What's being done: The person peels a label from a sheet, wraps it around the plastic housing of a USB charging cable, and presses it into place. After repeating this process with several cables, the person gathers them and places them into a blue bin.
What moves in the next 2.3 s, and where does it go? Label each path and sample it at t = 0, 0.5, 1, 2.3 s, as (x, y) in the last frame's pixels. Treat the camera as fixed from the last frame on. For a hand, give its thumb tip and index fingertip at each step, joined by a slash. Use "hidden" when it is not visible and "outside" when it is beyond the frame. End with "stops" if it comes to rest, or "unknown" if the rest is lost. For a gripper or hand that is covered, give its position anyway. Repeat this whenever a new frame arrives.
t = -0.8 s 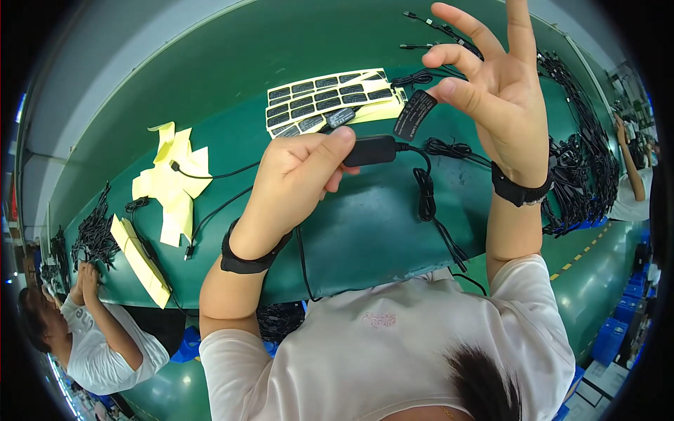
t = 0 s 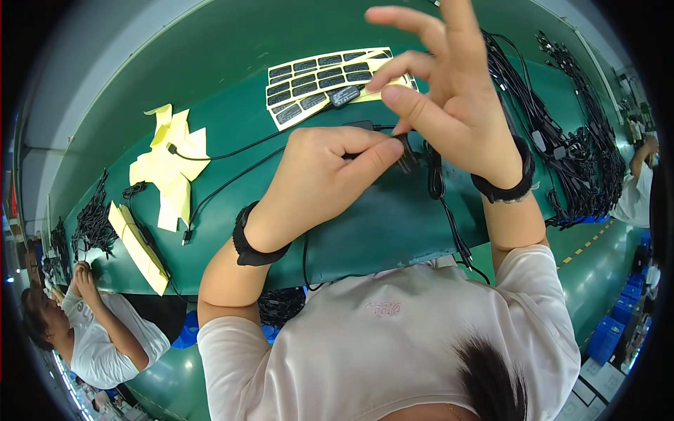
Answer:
black USB cable with plastic housing: (388, 158) (365, 155) (379, 160) (361, 99)
black adhesive label: (405, 154) (431, 125) (397, 159) (380, 12)
left hand: (395, 155)/(391, 148) (373, 155)/(360, 154) (389, 158)/(377, 163) (353, 101)/(347, 127)
right hand: (398, 85)/outside (436, 58)/outside (382, 103)/outside (418, 74)/outside

